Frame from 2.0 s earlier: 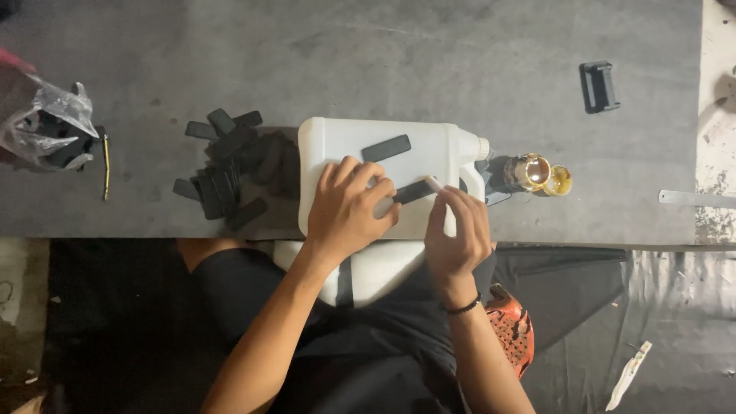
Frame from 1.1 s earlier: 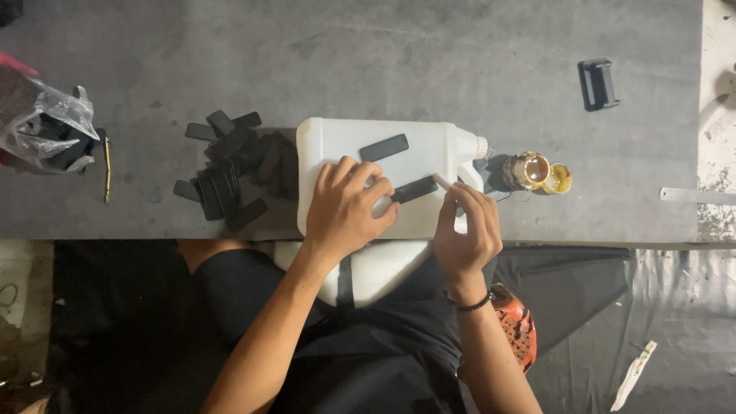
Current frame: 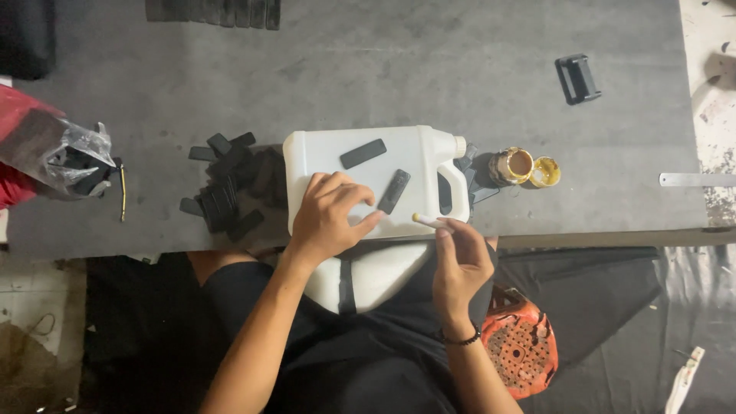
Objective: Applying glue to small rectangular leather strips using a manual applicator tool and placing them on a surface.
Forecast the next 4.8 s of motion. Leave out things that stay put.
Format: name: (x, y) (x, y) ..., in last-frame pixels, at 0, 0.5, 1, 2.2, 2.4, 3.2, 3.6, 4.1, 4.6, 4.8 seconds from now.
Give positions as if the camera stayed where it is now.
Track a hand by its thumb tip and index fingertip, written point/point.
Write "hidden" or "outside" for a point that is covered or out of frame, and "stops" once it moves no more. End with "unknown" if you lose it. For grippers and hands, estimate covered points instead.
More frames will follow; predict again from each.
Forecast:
white glue applicator stick: (429, 221) (412, 231) (402, 221) (405, 198) (412, 194) (548, 180) (541, 167) (552, 175) (579, 181) (614, 182)
black rectangular leather strip: (393, 192) (397, 193) (396, 191) (380, 199) stops
left hand: (384, 213)/(371, 207) (363, 203)/(375, 197) (375, 171)/(403, 160) (368, 207)/(378, 188) (370, 204)/(378, 185) (380, 204)/(382, 188) stops
right hand: (441, 228)/(450, 219) (425, 234)/(431, 223) (413, 228)/(419, 219) (414, 203)/(412, 193) (422, 199)/(422, 190) (555, 186)/(570, 178) (541, 170)/(548, 163) (557, 178)/(570, 170) (591, 188)/(610, 178) (626, 196)/(648, 192)

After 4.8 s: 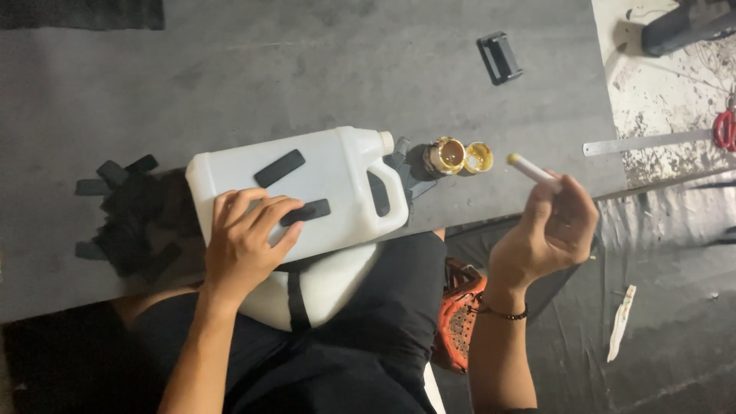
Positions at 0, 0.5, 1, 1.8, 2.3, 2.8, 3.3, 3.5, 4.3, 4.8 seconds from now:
white glue applicator stick: (534, 173) (377, 201) (328, 204) (306, 208) (327, 212) (309, 221) (305, 213) (303, 212) (292, 222) (301, 226)
left hand: (302, 219)/(303, 203) (298, 220)/(296, 207) (303, 218)/(293, 207) (302, 217)/(292, 209) (301, 218)/(291, 208) (297, 218)/(291, 209) (300, 218)/(291, 208) (300, 218)/(291, 208) (276, 225)/(271, 201) (276, 224)/(269, 203)
right hand: (546, 186)/(565, 180) (394, 204)/(403, 189) (338, 204)/(330, 197) (318, 210)/(309, 204) (339, 212)/(331, 205) (320, 224)/(309, 218) (313, 214)/(304, 208) (317, 215)/(307, 209) (303, 225)/(293, 218) (312, 231)/(306, 229)

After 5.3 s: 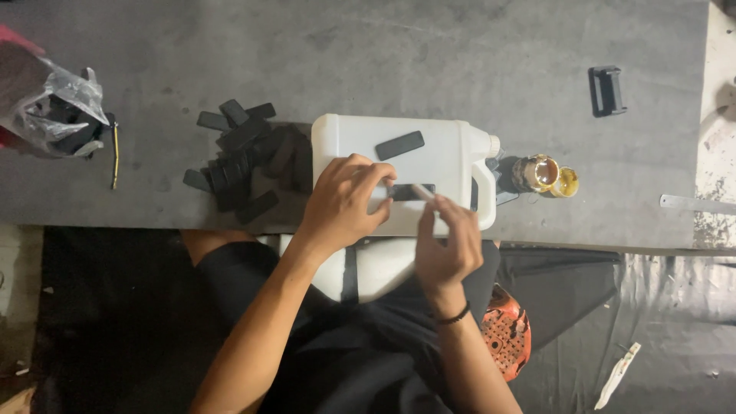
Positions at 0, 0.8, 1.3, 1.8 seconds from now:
white glue applicator stick: (427, 194) (448, 205) (476, 218) (476, 219)
right hand: (436, 202)/(436, 197) (457, 209)/(458, 205) (491, 228)/(504, 217) (489, 228)/(502, 217)

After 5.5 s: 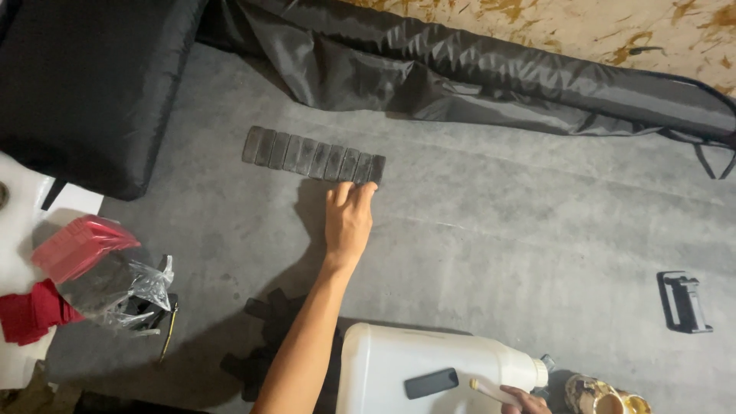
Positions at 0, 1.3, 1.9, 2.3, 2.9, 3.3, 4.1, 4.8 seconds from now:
white glue applicator stick: (492, 392) outside outside outside outside outside outside outside
black rectangular leather strip: (431, 383) (427, 376) outside stops
left hand: (362, 189)/(374, 189) (427, 411)/(419, 385) outside outside outside outside outside outside
right hand: (519, 406)/(502, 391) outside outside outside outside outside outside outside

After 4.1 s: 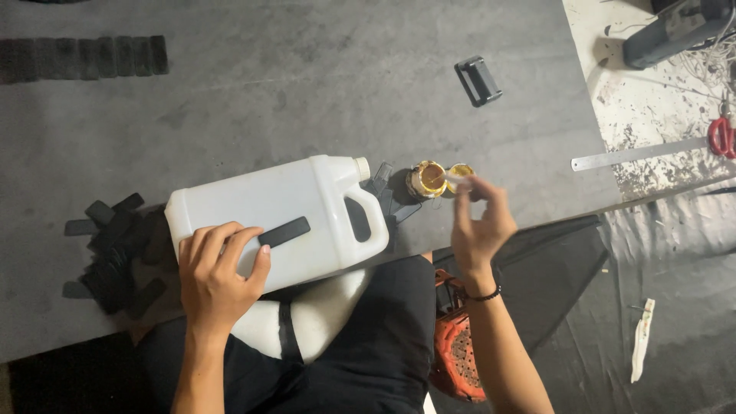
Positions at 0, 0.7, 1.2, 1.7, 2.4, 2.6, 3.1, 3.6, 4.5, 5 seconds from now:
white glue applicator stick: (457, 179) (453, 192) (446, 197) (535, 201) (268, 241) (288, 231) (268, 250) (287, 229) (293, 235) (300, 233)
black rectangular leather strip: (284, 232) (283, 231) (281, 232) (271, 235) stops
left hand: (265, 244)/(260, 232) (266, 249)/(256, 234) (261, 248)/(256, 234) (245, 251)/(238, 234) (258, 250)/(244, 242) stops
right hand: (463, 182)/(472, 176) (462, 196)/(472, 186) (452, 198)/(462, 191) (558, 219)/(566, 211) (278, 242)/(278, 232) (301, 232)/(296, 226) (280, 250)/(272, 246) (299, 232)/(292, 229) (305, 234)/(300, 231) (311, 232)/(304, 228)

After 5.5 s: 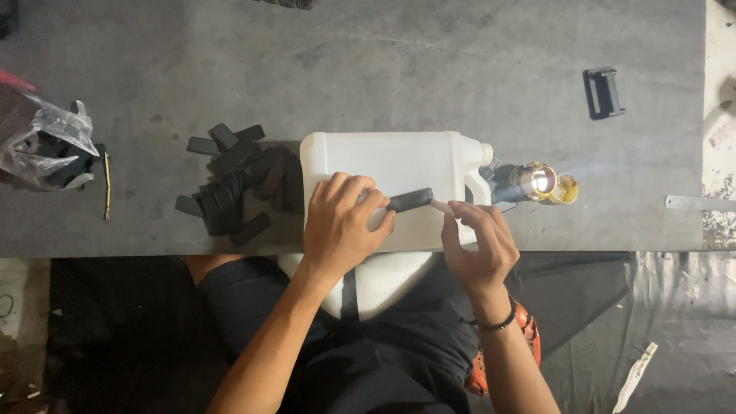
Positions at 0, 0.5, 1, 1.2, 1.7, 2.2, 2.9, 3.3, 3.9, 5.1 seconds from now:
white glue applicator stick: (444, 208) (448, 203) (443, 210) (434, 212) (431, 203) (441, 197) (445, 211) (437, 215) (483, 236) (424, 228)
left hand: (394, 210)/(383, 206) (394, 209)/(383, 206) (393, 208)/(382, 206) (393, 209)/(382, 207) (395, 211)/(382, 206) (393, 210)/(382, 207) (392, 211)/(382, 206) (392, 212)/(383, 206) (390, 214)/(383, 197) (372, 184)/(401, 173)
right hand: (451, 210)/(452, 204) (458, 208)/(462, 204) (452, 214)/(456, 206) (442, 216)/(447, 209) (437, 207)/(437, 205) (452, 202)/(454, 194) (454, 215)/(456, 209) (447, 219)/(450, 216) (505, 241)/(511, 234) (429, 234)/(436, 222)

